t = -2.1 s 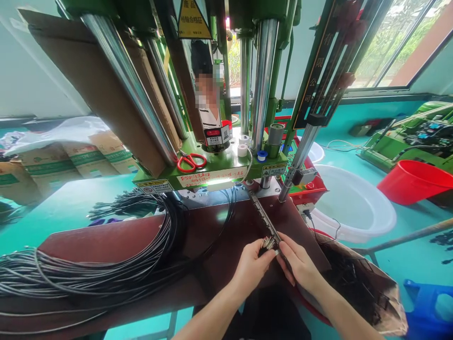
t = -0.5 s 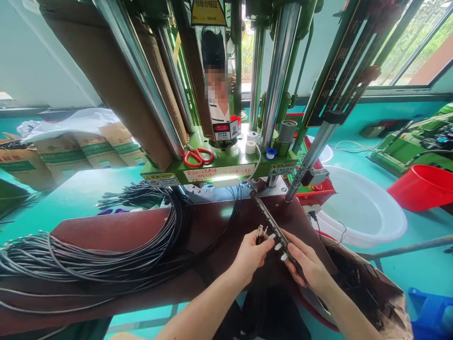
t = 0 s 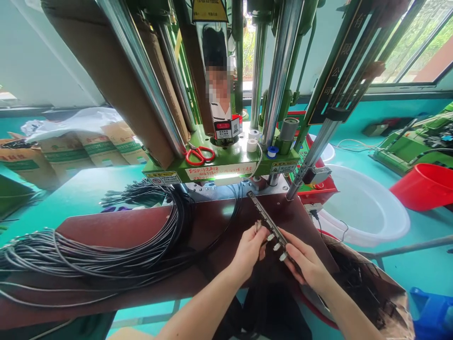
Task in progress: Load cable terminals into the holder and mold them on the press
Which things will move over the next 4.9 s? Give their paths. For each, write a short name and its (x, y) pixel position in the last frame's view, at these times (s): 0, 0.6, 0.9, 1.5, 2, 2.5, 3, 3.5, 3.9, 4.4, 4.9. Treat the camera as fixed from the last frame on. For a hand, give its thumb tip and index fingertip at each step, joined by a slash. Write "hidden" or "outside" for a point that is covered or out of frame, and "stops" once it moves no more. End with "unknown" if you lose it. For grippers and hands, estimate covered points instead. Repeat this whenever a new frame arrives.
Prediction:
bunch of black cables with bare terminals: (260, 266) (259, 265) (263, 268) (265, 270) (262, 280) (243, 284) (252, 265) (260, 263) (255, 260) (253, 256) (254, 254)
left hand: (267, 225)/(266, 234) (263, 225)/(265, 226) (273, 236)/(269, 241) (272, 237)/(268, 251) (266, 264)/(264, 249) (251, 270)/(252, 251) (252, 226)/(251, 226) (270, 231)/(261, 236) (270, 228)/(262, 234) (252, 214)/(250, 223) (260, 220)/(255, 228)

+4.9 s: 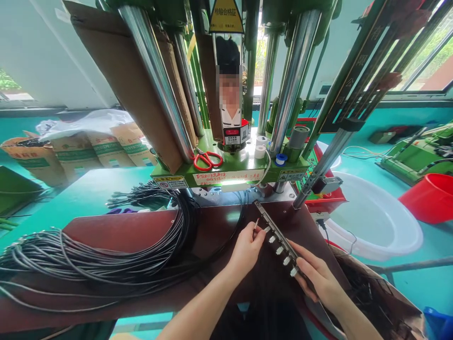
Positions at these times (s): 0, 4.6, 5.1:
metal terminal holder bar: (279, 236) (258, 217) (258, 217)
bunch of black cables with molded plugs: (241, 216) (241, 193) (252, 206)
left hand: (267, 230)/(261, 238) (236, 186)/(241, 184) (240, 189)/(257, 192)

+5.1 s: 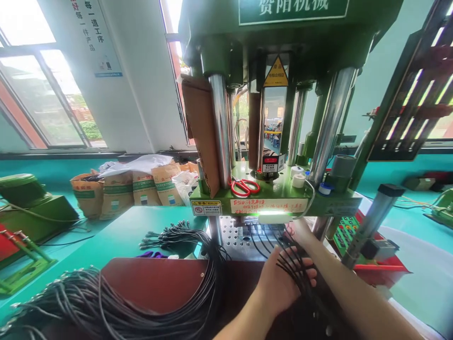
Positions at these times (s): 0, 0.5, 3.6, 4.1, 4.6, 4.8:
metal terminal holder bar: (326, 314) hidden hidden hidden (268, 230) (266, 229)
bunch of black cables with molded plugs: (296, 268) (306, 294) hidden hidden hidden hidden
left hand: (280, 245)/(298, 251) (317, 300)/(325, 306) (276, 233)/(278, 235) (270, 231)/(272, 233) (258, 227)/(256, 226) (256, 226)/(252, 223)

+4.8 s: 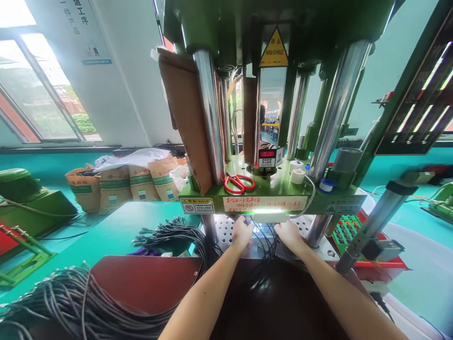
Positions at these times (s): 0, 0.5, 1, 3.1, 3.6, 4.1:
left hand: (252, 223)/(249, 219) (247, 278)/(249, 283) (262, 279)/(264, 284) (263, 221)/(265, 221) (260, 218)/(263, 219) (263, 226)/(261, 219)
right hand: (274, 223)/(278, 226) (276, 223)/(279, 226) (276, 223)/(279, 224) (262, 218)/(261, 217) (259, 220)/(260, 218) unknown

